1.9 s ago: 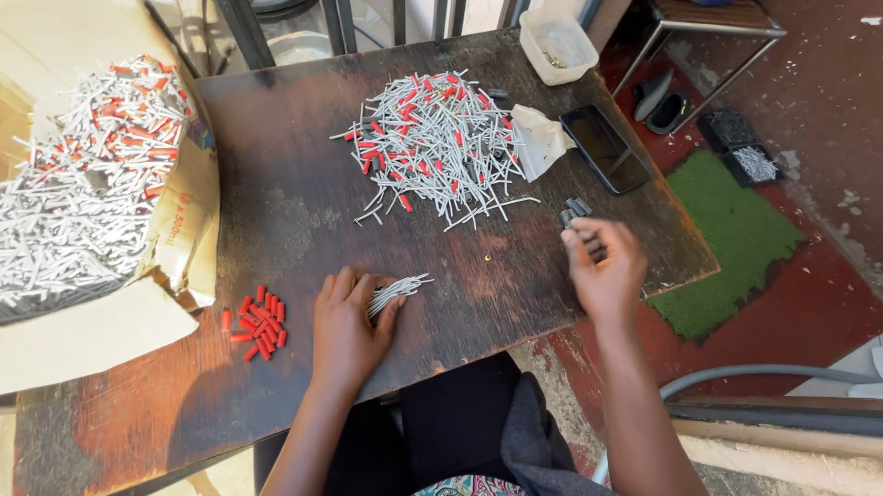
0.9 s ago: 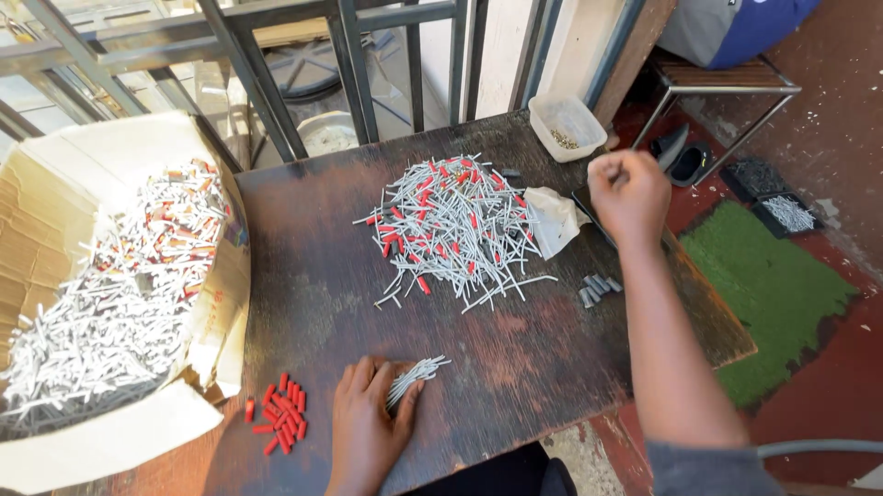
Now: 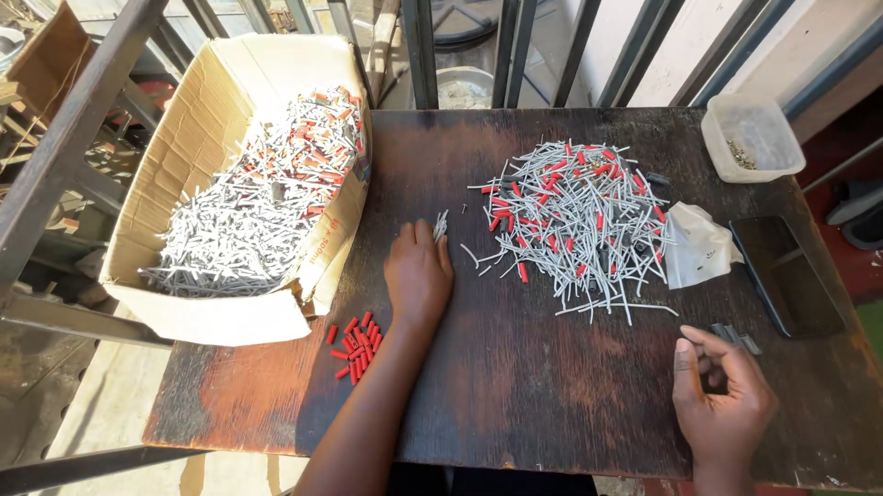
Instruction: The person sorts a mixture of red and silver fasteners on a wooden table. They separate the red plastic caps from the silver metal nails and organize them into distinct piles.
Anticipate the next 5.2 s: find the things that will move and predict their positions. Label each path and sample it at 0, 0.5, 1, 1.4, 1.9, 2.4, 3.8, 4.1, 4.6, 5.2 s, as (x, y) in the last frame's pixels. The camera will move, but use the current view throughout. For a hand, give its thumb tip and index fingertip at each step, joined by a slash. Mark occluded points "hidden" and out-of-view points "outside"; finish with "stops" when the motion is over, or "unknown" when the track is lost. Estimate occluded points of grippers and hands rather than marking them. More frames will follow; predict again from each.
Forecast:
small bundle of silver-white sticks: (439, 229) (429, 160) (418, 185) stops
larger bunch of silver-white sticks: hidden hidden hidden hidden hidden hidden (554, 316) (556, 334) (560, 334) (564, 349)
handful of dark grey caps: (709, 372) (699, 374) (701, 375) (695, 377) hidden hidden hidden (580, 361) (589, 376) (617, 367)
left hand: (442, 237)/(430, 244) (432, 169)/(425, 149) (455, 205)/(464, 204) (448, 241)/(465, 222) (569, 340)/(568, 305) (522, 303)/(527, 284) (532, 331)/(540, 294) (522, 349)/(532, 326) (532, 372)/(537, 345) (531, 371)/(524, 357)
right hand: (683, 345)/(689, 330) (676, 344)/(677, 329) (673, 345)/(674, 331) (670, 347)/(672, 331) (663, 295)/(616, 275) (735, 167)/(744, 150) (561, 330)/(552, 309) (564, 352)/(561, 338) (567, 360)/(565, 347) (589, 354)/(594, 343)

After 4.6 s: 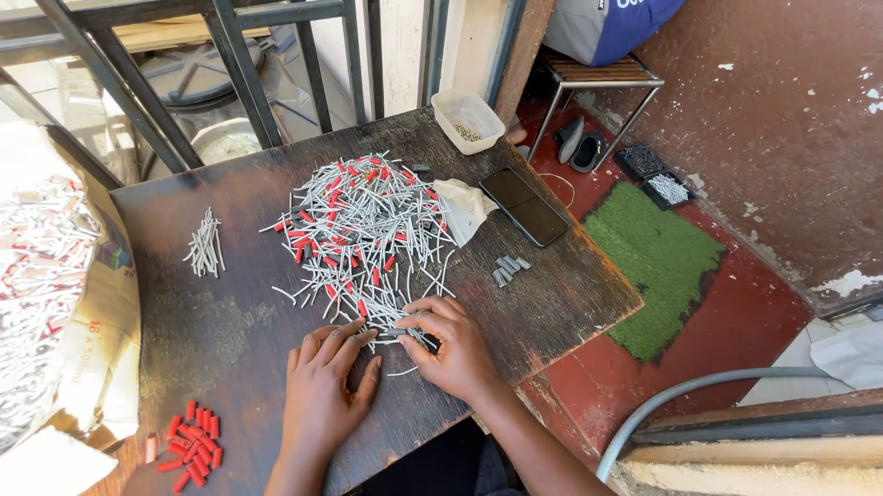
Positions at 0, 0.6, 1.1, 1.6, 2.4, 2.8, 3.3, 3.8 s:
handful of dark grey caps: (424, 339) (441, 321) (441, 301) (433, 321) (445, 329) (464, 322) (433, 334) (527, 276)
left hand: (379, 361)/(375, 336) (378, 361)/(368, 353) (368, 358)/(360, 347) (366, 357)/(359, 345) (399, 321)/(394, 303) (400, 324)/(399, 314) (434, 348)/(424, 331) (437, 380)/(379, 308)
right hand: (402, 336)/(396, 326) (417, 322)/(417, 311) (439, 303)/(441, 286) (415, 329)/(414, 311) (430, 336)/(427, 323) (455, 304)/(451, 293) (435, 318)/(423, 310) (514, 272)/(521, 258)

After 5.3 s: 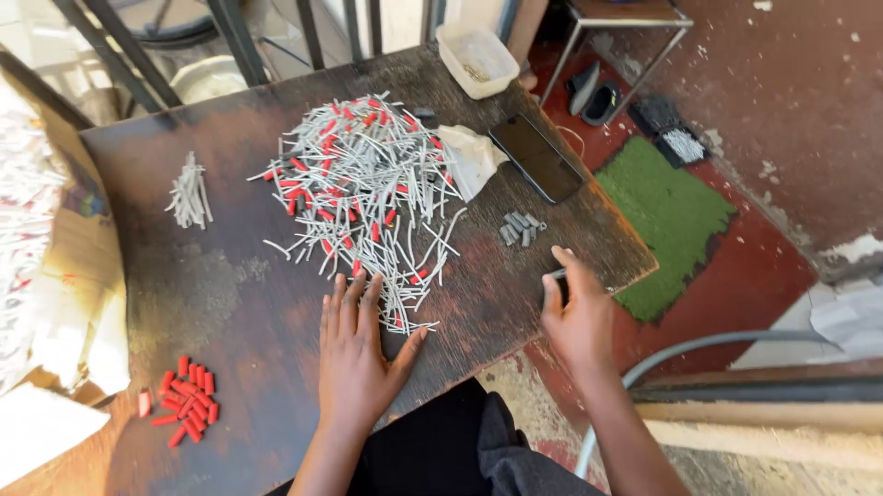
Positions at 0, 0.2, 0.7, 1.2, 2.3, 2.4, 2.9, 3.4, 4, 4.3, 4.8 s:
handful of dark grey caps: (559, 281) (580, 226) (547, 229) (552, 233) (533, 225) stops
handful of red caps: hidden hidden hidden hidden hidden (411, 274) (448, 253) (365, 317) (397, 311) (428, 284) (426, 214)
left hand: (422, 330)/(379, 275) (424, 330)/(382, 275) (425, 329)/(382, 274) (422, 330)/(381, 278) (417, 329)/(378, 281) (415, 329)/(376, 281) (363, 324)/(340, 272) (351, 325)/(340, 288) (361, 262)/(351, 259) (342, 275)/(338, 269) (326, 304)/(326, 299)
right hand: (551, 279)/(557, 250) (564, 220)/(565, 217) (539, 224)/(537, 210) (534, 227)/(542, 208) (428, 263)/(420, 258) (423, 280)/(414, 267) (454, 259)/(452, 243) (374, 328)/(365, 309) (392, 321)/(390, 309) (397, 292)/(397, 277) (405, 221)/(400, 205)

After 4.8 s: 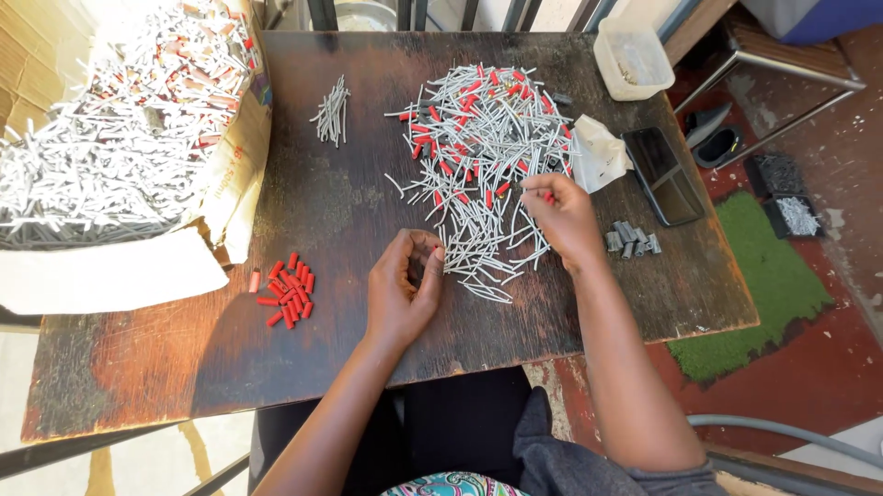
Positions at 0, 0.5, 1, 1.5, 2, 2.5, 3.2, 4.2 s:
handful of red caps: (548, 198) (539, 193) (526, 202) (524, 196) (522, 190) (526, 199) (501, 205) (516, 193)
left hand: (442, 251)/(442, 247) (416, 248)/(424, 242) (411, 250)/(426, 244) (419, 253)/(437, 251) (426, 251)/(439, 244) (449, 202)/(435, 197) (452, 212)/(443, 208) (425, 183)/(421, 163)
right hand: (524, 199)/(524, 182) (539, 182)/(536, 178) (505, 208)/(503, 202) (625, 72)/(626, 68) (491, 188)/(485, 179) (497, 206)/(503, 193) (480, 214)/(479, 199) (515, 171)/(502, 166)

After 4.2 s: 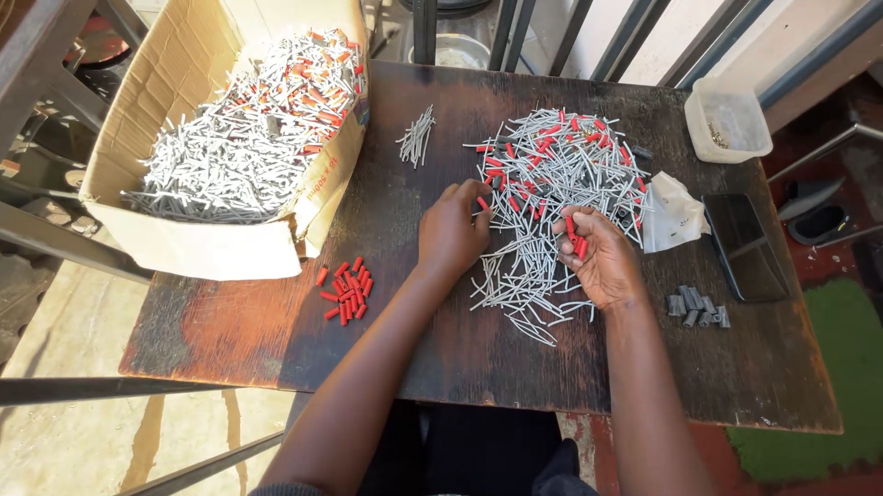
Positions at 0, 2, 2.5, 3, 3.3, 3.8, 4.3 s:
handful of red caps: (575, 238) (344, 302) (319, 299) stops
left hand: (487, 215)/(486, 196) (361, 274)/(358, 262) (334, 299)/(348, 286) (347, 313)/(325, 272) (340, 300)/(336, 278) (355, 297)/(338, 280) (427, 326)/(412, 290)
right hand: (577, 218)/(565, 211) (381, 282)/(372, 243) (515, 299)/(511, 280) (503, 304)/(500, 290) (505, 301)/(500, 289) (627, 288)/(627, 277) (512, 324)/(511, 308)

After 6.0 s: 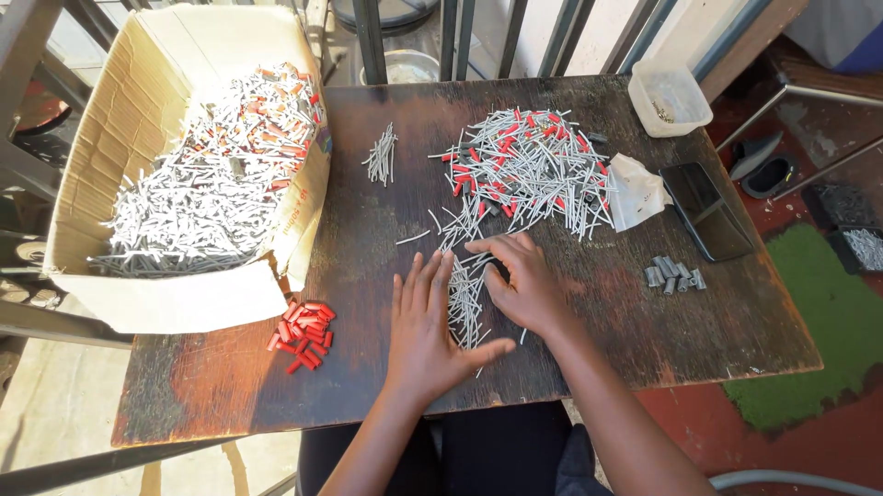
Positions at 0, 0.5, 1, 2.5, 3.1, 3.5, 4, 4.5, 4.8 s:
larger bunch of silver-white sticks: (464, 299) (455, 290) (453, 283) (454, 285) (454, 285) (454, 285) (447, 297) (436, 316) (440, 319)
left hand: (511, 351)/(452, 255) (464, 329)/(440, 282) (431, 324)/(442, 292) (455, 326)/(434, 286) (454, 323)/(436, 283) (454, 329)/(451, 295) (451, 330)/(438, 291) (448, 326)/(440, 274) (447, 327)/(444, 287)
right hand: (491, 270)/(466, 248) (508, 272)/(505, 263) (492, 283)/(488, 280) (630, 186)/(622, 175) (680, 91)/(677, 77) (504, 272)/(497, 259) (447, 289)/(456, 264) (455, 304)/(438, 293) (438, 337)/(439, 302)

